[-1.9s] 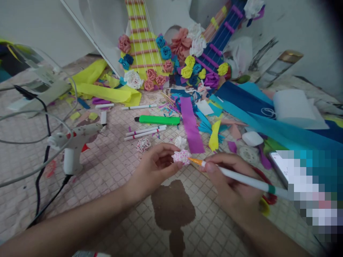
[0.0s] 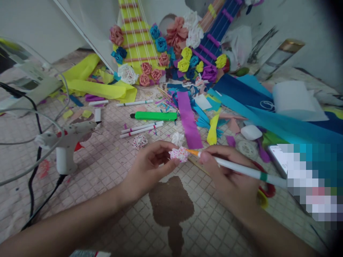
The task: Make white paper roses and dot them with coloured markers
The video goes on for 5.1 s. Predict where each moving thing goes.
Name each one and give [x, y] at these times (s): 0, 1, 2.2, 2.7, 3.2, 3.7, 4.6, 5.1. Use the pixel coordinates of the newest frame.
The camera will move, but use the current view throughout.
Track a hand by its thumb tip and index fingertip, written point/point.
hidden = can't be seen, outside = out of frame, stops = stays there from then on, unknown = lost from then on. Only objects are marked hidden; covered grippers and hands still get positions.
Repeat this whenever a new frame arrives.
white marker with orange tip: [235, 167] [236, 177] [238, 174] [245, 175] [241, 185] [241, 184] [248, 188] [245, 195]
right hand: [203, 156]/[203, 156] [200, 163]/[203, 166] [203, 161]/[205, 162] [207, 161]/[209, 164] [201, 168]/[203, 169] [205, 164]/[207, 166] [211, 172]/[212, 172] [204, 176]/[204, 178]

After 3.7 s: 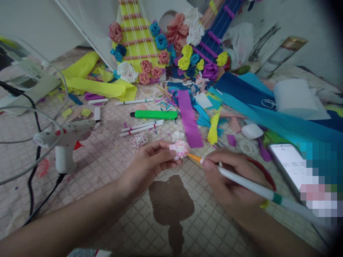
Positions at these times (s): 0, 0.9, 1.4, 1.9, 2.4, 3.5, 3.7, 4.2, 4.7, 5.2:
pink-dotted paper rose: [180, 149] [183, 153] [180, 153] [181, 152] [182, 153] [184, 157] [184, 158] [186, 162] [187, 160] [185, 159]
white marker with orange tip: [244, 183] [251, 187] [248, 194] [243, 189] [247, 192] [257, 193] [255, 188] [251, 186] [249, 190] [246, 182]
left hand: [179, 153]/[175, 152] [181, 156]/[178, 155] [178, 153]/[174, 155] [182, 159]/[176, 158] [181, 158]/[177, 157] [178, 157]/[181, 158] [179, 159]/[181, 159] [183, 164]/[183, 163] stops
right hand: [206, 163]/[209, 165] [213, 171]/[214, 171] [205, 174]/[206, 177] [203, 170]/[204, 170] [205, 173]/[207, 178] [209, 173]/[210, 174] [209, 170]/[211, 170] [207, 169]/[209, 169] [207, 175]/[209, 178] [207, 169]/[205, 167]

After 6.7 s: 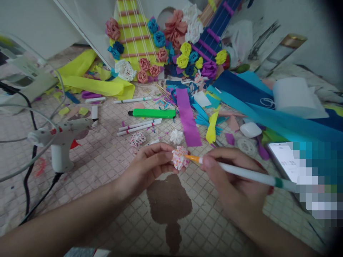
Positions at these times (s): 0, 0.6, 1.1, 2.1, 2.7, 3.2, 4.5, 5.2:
pink-dotted paper rose: [180, 158] [177, 155] [174, 146] [156, 133] stops
white marker with orange tip: [238, 172] [246, 177] [248, 150] [282, 149] [253, 168] [229, 176] [137, 126] [133, 127]
white marker with green tip: [133, 100] [133, 100] [133, 100] [133, 100] [133, 100] [133, 100] [133, 100] [120, 88]
white marker cap: [154, 141] hidden hidden hidden [170, 156] [171, 169] hidden hidden
left hand: [174, 155]/[177, 156] [173, 151]/[176, 153] [175, 152]/[173, 146] [153, 148]/[155, 148] [167, 161]/[169, 160] [169, 173]/[171, 171] [128, 128]/[129, 128] [133, 101]/[131, 97]
right hand: [205, 161]/[206, 162] [208, 162]/[209, 165] [221, 139]/[220, 144] [238, 129]/[236, 136] [204, 156]/[206, 157] [186, 173]/[186, 172] [204, 151]/[193, 148] [206, 146]/[195, 147]

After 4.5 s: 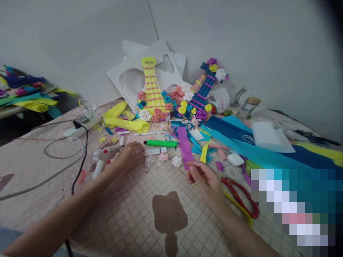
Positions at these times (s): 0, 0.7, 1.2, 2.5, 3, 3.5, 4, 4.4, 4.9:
white marker with green tip: [148, 133] [148, 131] [186, 171] [220, 159] [227, 164] [218, 168] [215, 179] [213, 184] [212, 183]
white paper rose: [177, 161] [177, 161] [177, 161] [177, 161] [181, 162] [176, 167] [180, 170] [182, 171] [182, 173]
left hand: [144, 152]/[144, 153] [150, 135]/[148, 132] [176, 183]/[170, 193] [174, 168]/[174, 159] [182, 163]/[186, 160] [173, 166]/[180, 160] [175, 171]/[180, 161] [177, 176]/[181, 163] [179, 178]/[182, 168]
right hand: [191, 167]/[186, 167] [192, 165]/[188, 166] [191, 165]/[188, 169] [210, 154]/[209, 158] [217, 156]/[211, 152] [211, 163]/[205, 160] [200, 174]/[200, 169] [199, 180]/[197, 173] [197, 179]/[195, 173]

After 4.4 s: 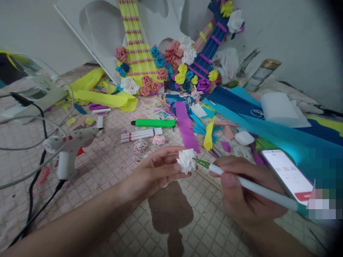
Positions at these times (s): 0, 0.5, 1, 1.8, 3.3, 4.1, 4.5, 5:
white marker with green tip: [252, 187] [250, 185] [252, 179] [251, 185] [254, 192] [246, 182] [250, 179] [254, 179]
left hand: [181, 169]/[187, 151] [186, 173]/[189, 158] [186, 171]/[188, 157] [188, 175]/[187, 159] [187, 175]/[181, 161] [184, 168]/[183, 158] [184, 167]/[184, 157] [179, 162]/[181, 153]
right hand: [219, 176]/[221, 169] [214, 174]/[215, 168] [223, 168]/[220, 163] [213, 174]/[216, 166] [216, 182]/[217, 173] [214, 174]/[214, 166] [217, 169]/[217, 162] [221, 168]/[223, 161]

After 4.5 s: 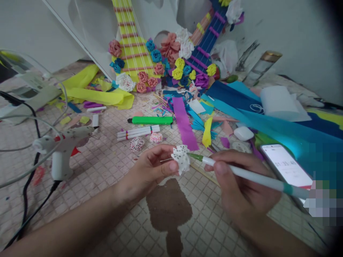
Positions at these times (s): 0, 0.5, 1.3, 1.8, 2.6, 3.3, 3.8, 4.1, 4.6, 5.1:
white marker with green tip: [249, 176] [253, 176] [255, 177] [252, 185] [258, 198] [252, 197] [252, 200] [260, 206] [259, 198] [258, 194]
left hand: [180, 165]/[181, 154] [176, 160]/[178, 150] [177, 162]/[178, 153] [180, 165]/[179, 156] [180, 168]/[175, 157] [179, 174]/[174, 160] [178, 167]/[173, 159] [176, 163]/[174, 157] [173, 158]/[175, 152] [172, 155]/[174, 144]
right hand: [215, 165]/[215, 158] [219, 165]/[221, 157] [218, 166]/[218, 157] [215, 177]/[217, 168] [220, 185]/[220, 179] [215, 187]/[212, 181] [216, 187]/[213, 186] [220, 187]/[217, 189] [217, 184]/[217, 183] [218, 184]/[218, 178]

